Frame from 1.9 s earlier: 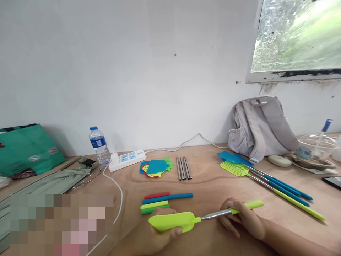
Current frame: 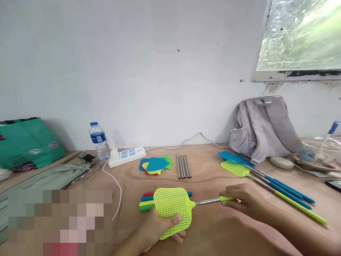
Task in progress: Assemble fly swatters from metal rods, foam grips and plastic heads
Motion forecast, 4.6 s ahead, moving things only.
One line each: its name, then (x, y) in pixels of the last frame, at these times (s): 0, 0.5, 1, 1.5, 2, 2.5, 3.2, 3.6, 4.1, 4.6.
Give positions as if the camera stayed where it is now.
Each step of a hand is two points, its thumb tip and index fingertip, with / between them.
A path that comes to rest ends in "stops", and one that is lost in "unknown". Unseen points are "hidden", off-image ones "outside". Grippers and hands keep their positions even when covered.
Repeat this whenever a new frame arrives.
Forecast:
lime fly swatter: (198, 203) (201, 201) (259, 170) (264, 173) stops
metal rod: (189, 166) (189, 166) (189, 166) (189, 166) (193, 168) (223, 202) (221, 201) (223, 205) (232, 218) (225, 209)
blue foam grip: (189, 193) (189, 193) (189, 193) (180, 194) (183, 196) (186, 202) (188, 203) (193, 208) (205, 226) (198, 215)
left hand: (185, 216)/(184, 210) (168, 201)/(182, 205) (171, 210)/(175, 217) (169, 201)/(175, 192) (176, 198)/(180, 196) (176, 202)/(182, 201) (179, 203)/(184, 203) (184, 210)/(187, 209) (201, 232)/(199, 232) (194, 221)/(194, 218)
right hand: (223, 204)/(223, 206) (226, 203)/(222, 201) (270, 173)/(274, 180) (204, 184)/(197, 180) (198, 179)/(193, 179) (212, 207)/(205, 208) (211, 206)/(203, 205) (211, 207)/(204, 207) (214, 232)/(207, 225) (217, 223)/(205, 214)

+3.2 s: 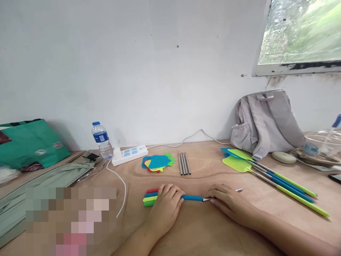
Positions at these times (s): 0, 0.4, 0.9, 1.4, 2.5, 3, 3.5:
metal rod: (223, 195) (225, 198) (233, 211) (226, 202) (222, 203) (228, 195) (230, 195)
blue foam grip: (190, 198) (195, 203) (207, 220) (201, 209) (203, 213) (214, 201) (218, 196)
left hand: (181, 198)/(186, 198) (187, 205)/(189, 204) (204, 225)/(201, 225) (196, 215)/(197, 212) (204, 222)/(203, 217) (137, 175)/(141, 171) (145, 174)/(155, 164)
right hand: (213, 201)/(205, 200) (213, 201)/(206, 202) (216, 225)/(209, 219) (219, 217)/(207, 208) (219, 210)/(221, 214) (220, 201)/(228, 201) (217, 197)/(229, 200)

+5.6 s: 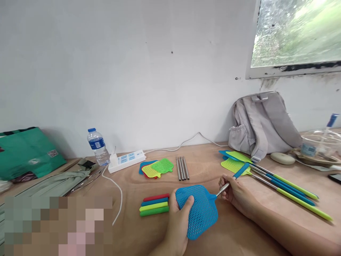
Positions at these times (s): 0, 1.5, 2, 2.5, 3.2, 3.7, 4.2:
metal rod: (224, 188) (225, 192) (234, 246) (256, 171) (262, 172) stops
blue foam grip: (241, 171) (251, 179) (268, 252) (289, 188) (294, 191) stops
blue swatter head: (197, 210) (192, 209) (181, 231) (220, 157) (234, 156) stops
metal rod: (186, 168) (186, 168) (186, 168) (186, 168) (186, 168) (186, 168) (197, 178)
green foam grip: (154, 211) (154, 211) (154, 211) (154, 211) (154, 211) (161, 210) (162, 210)

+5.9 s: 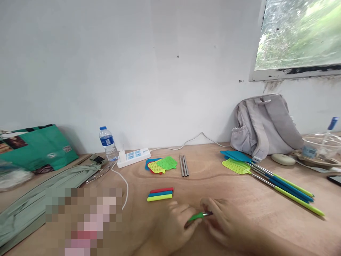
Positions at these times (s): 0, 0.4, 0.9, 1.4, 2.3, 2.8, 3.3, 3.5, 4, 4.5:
metal rod: (208, 213) (207, 217) (211, 229) (216, 208) (230, 198) (222, 185) (216, 184) (217, 187) (219, 190) (216, 183)
green foam grip: (194, 218) (188, 218) (197, 228) (197, 200) (247, 202) (251, 179) (238, 178) (237, 177) (234, 175) (235, 168)
green swatter head: (167, 163) (167, 163) (167, 163) (167, 163) (163, 151) (189, 200) (198, 220) (199, 220) (199, 220) (193, 205)
left hand: (197, 221)/(201, 216) (195, 224)/(196, 220) (202, 236)/(201, 232) (188, 185)/(188, 178) (157, 151)/(159, 152) (186, 185)/(189, 194) (198, 215)/(195, 199) (199, 214)/(197, 199) (200, 212)/(198, 196) (186, 192)/(183, 188)
right hand: (210, 221)/(204, 216) (208, 220)/(210, 226) (205, 233)/(210, 234) (210, 219)/(214, 220) (221, 203)/(230, 211) (222, 180)/(221, 184) (220, 181)/(223, 181) stops

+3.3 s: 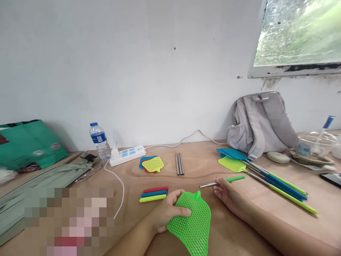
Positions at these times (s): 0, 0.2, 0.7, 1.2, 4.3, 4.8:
metal rod: (212, 184) (213, 187) (215, 190) (212, 185) (245, 171) (239, 175)
green foam grip: (235, 178) (233, 178) (231, 176) (232, 169) (264, 184) (268, 189)
green swatter head: (192, 221) (193, 222) (193, 221) (188, 205) (222, 158) (216, 164)
left hand: (192, 216)/(190, 199) (194, 215)/(192, 199) (195, 213)/(193, 196) (180, 193)/(178, 187) unknown
right hand: (215, 179)/(218, 180) (215, 180)/(218, 182) (215, 181)/(219, 183) (213, 180)/(219, 182) (265, 189)/(262, 184) (200, 184)/(193, 182)

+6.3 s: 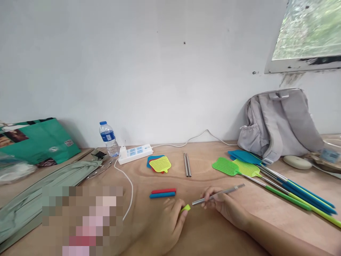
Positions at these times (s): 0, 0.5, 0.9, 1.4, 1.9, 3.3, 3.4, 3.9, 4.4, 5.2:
metal rod: (218, 195) (222, 206) (225, 226) (230, 201) (227, 188) (199, 182) (195, 194) (194, 187) (194, 189) (199, 198)
lime foam grip: (185, 209) (186, 216) (196, 229) (197, 203) (196, 187) (213, 191) (212, 195) (212, 190) (212, 191) (215, 197)
lime swatter head: (160, 164) (160, 164) (160, 164) (160, 164) (163, 164) (165, 198) (165, 194) (164, 192) (163, 193) (165, 200)
left hand: (184, 211)/(187, 215) (189, 217)/(192, 216) (199, 233)/(201, 228) (186, 200)/(188, 194) (165, 174)/(162, 162) (164, 188)/(162, 180) (164, 189)/(160, 177) (161, 184)/(162, 179) (162, 183)/(161, 179) (170, 198)/(167, 193)
right hand: (213, 197)/(209, 202) (214, 200)/(206, 210) (202, 215)/(188, 221) (210, 195)/(202, 196) (207, 191)/(205, 188) (210, 193)/(209, 196) (209, 197)/(206, 197) (207, 192)/(201, 188) (207, 193)/(200, 188) (210, 200)/(205, 197)

